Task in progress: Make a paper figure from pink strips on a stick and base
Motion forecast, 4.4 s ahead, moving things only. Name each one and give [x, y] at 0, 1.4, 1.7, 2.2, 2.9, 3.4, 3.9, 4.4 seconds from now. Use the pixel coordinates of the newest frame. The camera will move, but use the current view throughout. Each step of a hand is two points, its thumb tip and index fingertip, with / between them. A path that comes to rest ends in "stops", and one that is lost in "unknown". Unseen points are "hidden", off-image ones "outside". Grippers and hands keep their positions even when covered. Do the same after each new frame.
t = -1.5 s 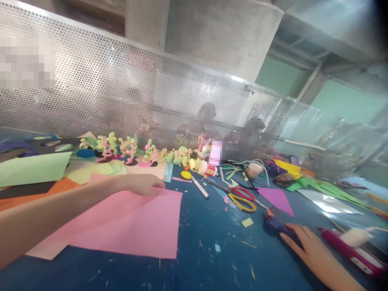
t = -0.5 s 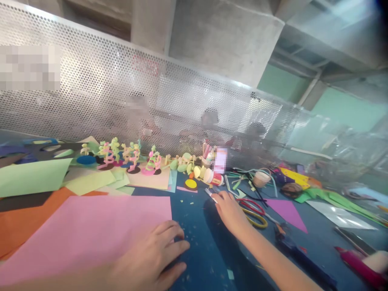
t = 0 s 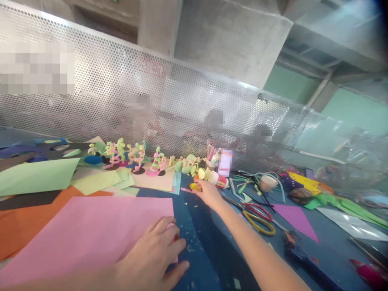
large pink paper sheet: [97, 241] [99, 230] [99, 230] [99, 230] [99, 230] [96, 237] [109, 240] [132, 236]
yellow paper disc: [195, 187] [193, 239] [193, 239] [193, 239] [193, 239] [195, 239] [199, 190] [198, 191]
left hand: [185, 261]/[188, 253] [185, 264]/[191, 234] [175, 242]/[188, 233] [177, 240]/[188, 234] [183, 260]/[188, 232] [170, 281]/[178, 233] outside/[147, 251] outside/[157, 270]
right hand: [194, 189]/[193, 183] [225, 175]/[227, 172] [220, 171]/[221, 168] [219, 170]/[221, 167] [217, 167]/[218, 167] [197, 240]/[186, 228] [197, 190]/[197, 186] [179, 272]/[174, 271]

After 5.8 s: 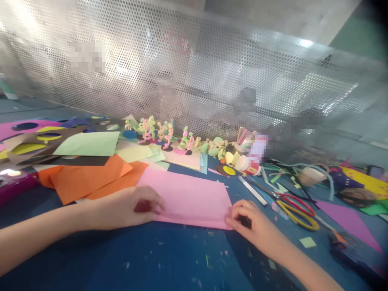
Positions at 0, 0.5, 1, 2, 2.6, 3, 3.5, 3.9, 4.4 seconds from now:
left hand: [154, 215]/[163, 212] [156, 215]/[153, 219] [158, 208]/[163, 205] [153, 211]/[162, 204] [155, 211]/[163, 205] unknown

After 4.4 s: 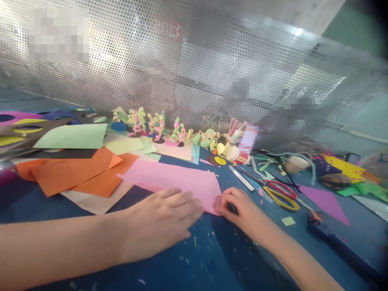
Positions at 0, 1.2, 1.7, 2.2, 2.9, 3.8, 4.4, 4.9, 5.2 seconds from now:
large pink paper sheet: [175, 183] [175, 186] [173, 185] [173, 185] [174, 187] [166, 187] [168, 187] [165, 189] [164, 189]
left hand: [188, 229]/[204, 212] [185, 229]/[204, 215] [171, 208]/[182, 210] [168, 209]/[176, 210] [159, 208]/[168, 210] [127, 203]/[137, 205] [118, 204]/[133, 207] [112, 201]/[126, 193] [112, 202]/[118, 200]
right hand: [220, 206]/[226, 213] [230, 212]/[223, 207] [217, 227]/[199, 215] [213, 228]/[193, 216] [193, 229]/[174, 215] [177, 221]/[156, 209] [165, 224]/[147, 210] [154, 220]/[137, 214] [149, 219]/[132, 208]

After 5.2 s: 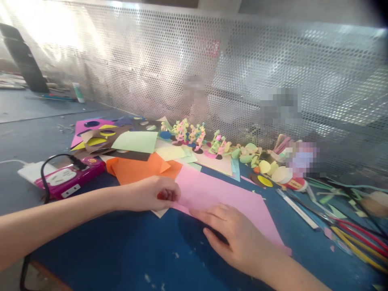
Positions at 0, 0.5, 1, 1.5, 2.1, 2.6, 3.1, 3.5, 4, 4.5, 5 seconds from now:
large pink paper sheet: [221, 204] [221, 202] [220, 201] [220, 201] [226, 204] [229, 207] [229, 208] [228, 206] [228, 209] [278, 183] [252, 214]
left hand: [173, 205]/[177, 204] [173, 206]/[183, 211] [169, 214]/[177, 213] [168, 199]/[157, 212] [177, 203]/[167, 212] [183, 213]/[171, 207] [201, 217]/[193, 198] [185, 214]/[186, 197] [179, 201]/[192, 196] [218, 117]/[239, 136] [256, 180]/[253, 173]
right hand: [208, 231]/[191, 216] [203, 228]/[186, 216] [204, 228]/[186, 215] [222, 238]/[204, 222] [291, 272]/[266, 247] [322, 280]/[301, 262] [231, 247]/[213, 227] [229, 243]/[211, 227] [227, 239]/[214, 217] [346, 191]/[324, 180] [305, 187]/[280, 186]

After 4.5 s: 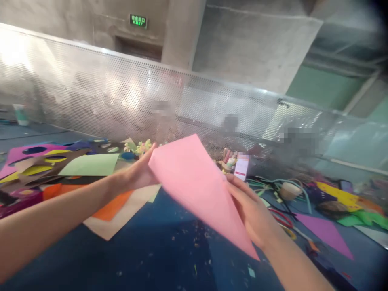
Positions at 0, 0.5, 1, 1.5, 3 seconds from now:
large pink paper sheet: [197, 186] [186, 215] [192, 218] [190, 205] [184, 183]
red and yellow handled scissors: [281, 220] [281, 220] [281, 220] [281, 220] [265, 215]
left hand: [156, 143]/[179, 155] [185, 187]/[190, 182] [184, 193]/[189, 202] [176, 184]/[181, 188] [175, 185]/[178, 183]
right hand: [224, 184]/[220, 180] [219, 187]/[208, 189] [222, 186]/[222, 192] [214, 193]/[211, 199] [270, 218]/[267, 213]

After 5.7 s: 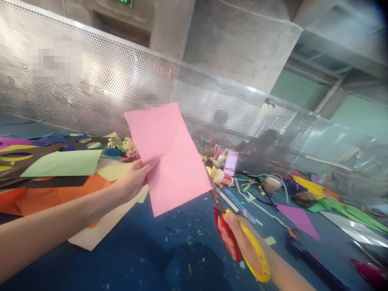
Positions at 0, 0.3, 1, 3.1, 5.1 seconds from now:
large pink paper sheet: [167, 156] [167, 156] [169, 159] [180, 172] [184, 184]
left hand: [159, 160]/[163, 158] [159, 161]/[163, 158] [160, 162]/[164, 160] [167, 172]/[174, 168] [171, 180]/[178, 173]
right hand: [214, 227]/[209, 225] [222, 212]/[226, 235] unknown

